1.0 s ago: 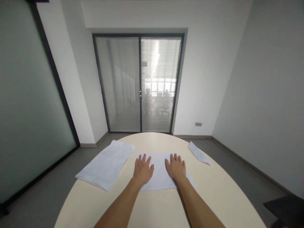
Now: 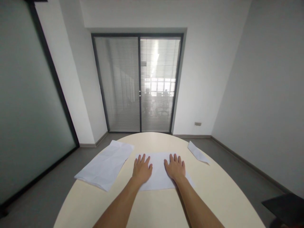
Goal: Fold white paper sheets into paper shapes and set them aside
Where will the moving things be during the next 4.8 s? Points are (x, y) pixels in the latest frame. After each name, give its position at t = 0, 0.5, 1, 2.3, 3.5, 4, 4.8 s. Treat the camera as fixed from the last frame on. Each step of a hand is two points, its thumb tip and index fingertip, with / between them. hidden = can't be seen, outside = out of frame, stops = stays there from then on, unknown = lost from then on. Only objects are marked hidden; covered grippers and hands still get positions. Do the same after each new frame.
left hand: (151, 165)/(149, 157) (155, 171)/(158, 159) (156, 168)/(153, 160) (154, 166)/(149, 160) (155, 167)/(151, 158) stops
right hand: (166, 160)/(172, 155) (165, 161)/(167, 155) (163, 160)/(162, 158) (159, 169)/(160, 160) (160, 170)/(159, 162) (160, 169)/(159, 164) (162, 166)/(161, 166)

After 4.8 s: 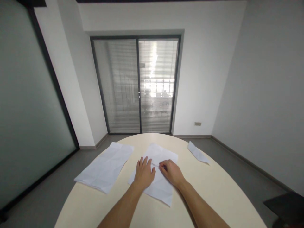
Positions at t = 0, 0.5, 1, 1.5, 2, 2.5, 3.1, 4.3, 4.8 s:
white paper sheet: (158, 169) (159, 169) (159, 168) (160, 164) (162, 154) (161, 151) (163, 164) (161, 172) (161, 172)
left hand: (153, 168)/(151, 159) (152, 165)/(151, 157) (149, 162)/(152, 160) (146, 156)/(149, 155) (145, 156)/(148, 155) (143, 154)/(145, 153) (143, 158)/(147, 161) (156, 169)/(157, 166) (158, 171)/(156, 161)
right hand: (161, 166)/(160, 167) (163, 161)/(161, 163) (166, 158)/(164, 159) (172, 155)/(171, 154) (176, 155)/(175, 152) (176, 152)/(175, 151) (175, 158)/(173, 155) (158, 168)/(156, 162) (160, 168)/(162, 159)

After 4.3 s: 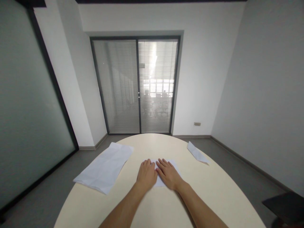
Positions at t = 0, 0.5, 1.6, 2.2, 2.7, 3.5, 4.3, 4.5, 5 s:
white paper sheet: (161, 172) (160, 172) (158, 170) (157, 170) (157, 169) (158, 161) (158, 159) stops
left hand: (155, 169)/(156, 166) (157, 172)/(155, 161) (154, 168)/(157, 163) (152, 166)/(155, 162) (148, 164)/(151, 161) (152, 165)/(152, 160) (156, 167)/(154, 162) (156, 166)/(154, 163) (150, 163)/(150, 160)
right hand: (158, 169)/(156, 162) (159, 169)/(161, 159) (160, 168)/(162, 159) (159, 171)/(156, 162) (155, 183)/(152, 166) (157, 171)/(160, 160) (159, 170)/(160, 160) (160, 169)/(160, 161) (169, 162)/(168, 165)

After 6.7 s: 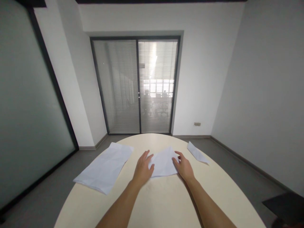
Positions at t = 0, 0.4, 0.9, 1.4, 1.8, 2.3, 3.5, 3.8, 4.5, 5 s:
left hand: (151, 165)/(153, 156) (158, 174)/(159, 165) (157, 171)/(160, 166) (155, 168)/(157, 168) (156, 171)/(158, 166) (160, 177)/(160, 168) (159, 169)/(158, 170) (159, 168)/(157, 170) (156, 167)/(157, 161) (155, 167)/(156, 161)
right hand: (174, 158)/(175, 152) (166, 160)/(163, 157) (168, 164)/(168, 158) (167, 164)/(166, 159) (163, 166)/(162, 163) (168, 164)/(166, 161) (162, 173)/(158, 168) (161, 174)/(160, 171) (164, 171)/(165, 173) (163, 169)/(165, 171)

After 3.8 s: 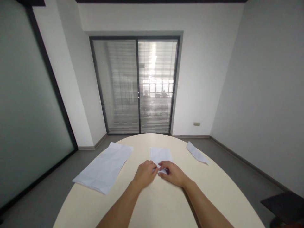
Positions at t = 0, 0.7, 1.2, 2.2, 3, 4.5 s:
white paper sheet: (161, 159) (160, 159) (160, 159) (157, 158) (156, 158) (154, 163)
left hand: (158, 168)/(157, 170) (156, 167)/(157, 161) (155, 167)/(156, 161) (154, 166)/(156, 160) (153, 166)/(156, 161) (160, 177)/(163, 172)
right hand: (160, 174)/(159, 171) (164, 171)/(165, 173) (162, 169)/(164, 171) (163, 166)/(164, 169) (165, 165)/(163, 158) (164, 166)/(163, 161)

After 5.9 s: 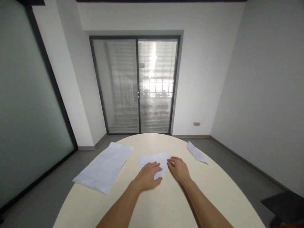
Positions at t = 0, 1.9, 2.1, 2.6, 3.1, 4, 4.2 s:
left hand: (161, 180)/(163, 170) (160, 175)/(163, 175) (161, 173)/(163, 173) (160, 172)/(162, 174) stops
right hand: (169, 162)/(168, 161) (164, 167)/(161, 164) stops

